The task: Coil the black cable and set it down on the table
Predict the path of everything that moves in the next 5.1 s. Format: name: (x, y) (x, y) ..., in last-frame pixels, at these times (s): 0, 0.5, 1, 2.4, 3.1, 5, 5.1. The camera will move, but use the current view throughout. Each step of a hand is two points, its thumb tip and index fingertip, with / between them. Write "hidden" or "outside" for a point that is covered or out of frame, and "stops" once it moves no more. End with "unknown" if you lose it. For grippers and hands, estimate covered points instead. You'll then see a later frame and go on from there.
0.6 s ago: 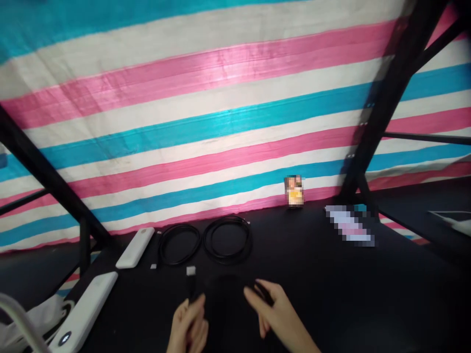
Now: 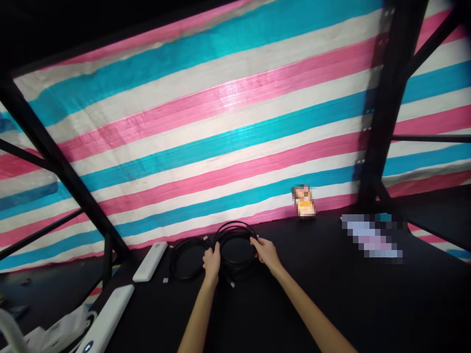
black cable with silver plugs: (188, 259) (188, 259) (188, 259) (188, 269) (178, 277) hidden (192, 305)
left hand: (217, 242)/(219, 250) (218, 252)/(211, 250) (198, 252)/(200, 249) (207, 264)/(204, 260) (200, 270)/(200, 268) unknown
right hand: (251, 238)/(250, 246) (256, 238)/(260, 230) (272, 235)/(271, 230) (240, 268)/(234, 268) (242, 288)/(239, 293) unknown

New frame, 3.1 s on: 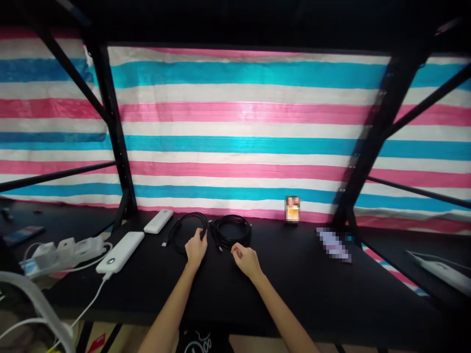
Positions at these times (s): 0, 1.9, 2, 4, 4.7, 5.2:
black cable with silver plugs: (188, 232) hidden (202, 248) (224, 278) (220, 282) (209, 288)

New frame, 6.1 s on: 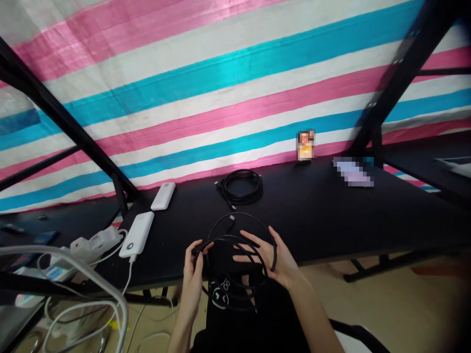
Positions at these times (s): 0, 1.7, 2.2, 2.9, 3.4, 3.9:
black cable with silver plugs: (235, 257) hidden (278, 228) (256, 322) outside (294, 339)

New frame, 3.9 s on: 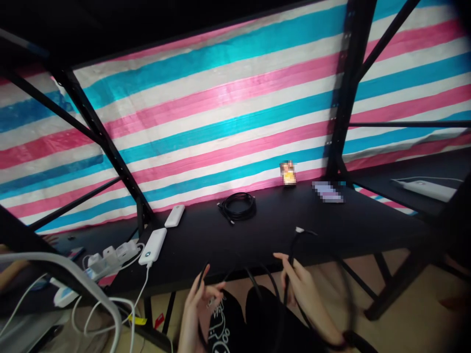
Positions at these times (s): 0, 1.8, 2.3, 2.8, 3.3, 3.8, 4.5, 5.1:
black cable with silver plugs: (269, 299) (214, 287) (279, 299) (302, 297) (256, 227) (244, 222) (234, 228) (245, 228)
left hand: (204, 279)/(206, 266) (161, 284)/(168, 287) (144, 304)/(145, 305) (167, 291)/(159, 281) (143, 229)/(154, 218) (173, 218)/(178, 210) (202, 224)/(206, 224) (223, 219)/(223, 220)

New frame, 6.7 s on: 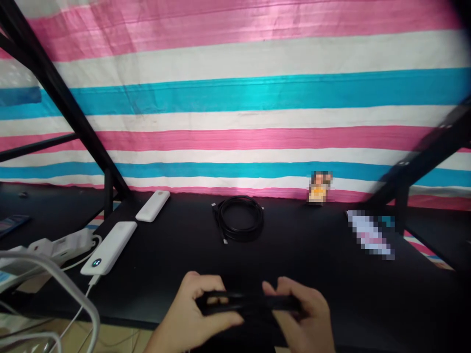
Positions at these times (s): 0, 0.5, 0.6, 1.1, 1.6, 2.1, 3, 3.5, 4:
black cable with silver plugs: (250, 306) outside outside outside (236, 244) (238, 218) (240, 211) stops
left hand: (240, 310)/(220, 311) outside/(183, 345) outside (208, 343)/outside (211, 232)/(208, 228) (228, 207)/(218, 226) (215, 205)/(217, 202) (215, 208)/(217, 204) (205, 221)/(204, 213)
right hand: (266, 283)/(288, 312) outside outside outside (280, 267)/(275, 280) (256, 209)/(255, 199) (261, 213)/(262, 208) (272, 214)/(268, 211) (273, 235)/(272, 233)

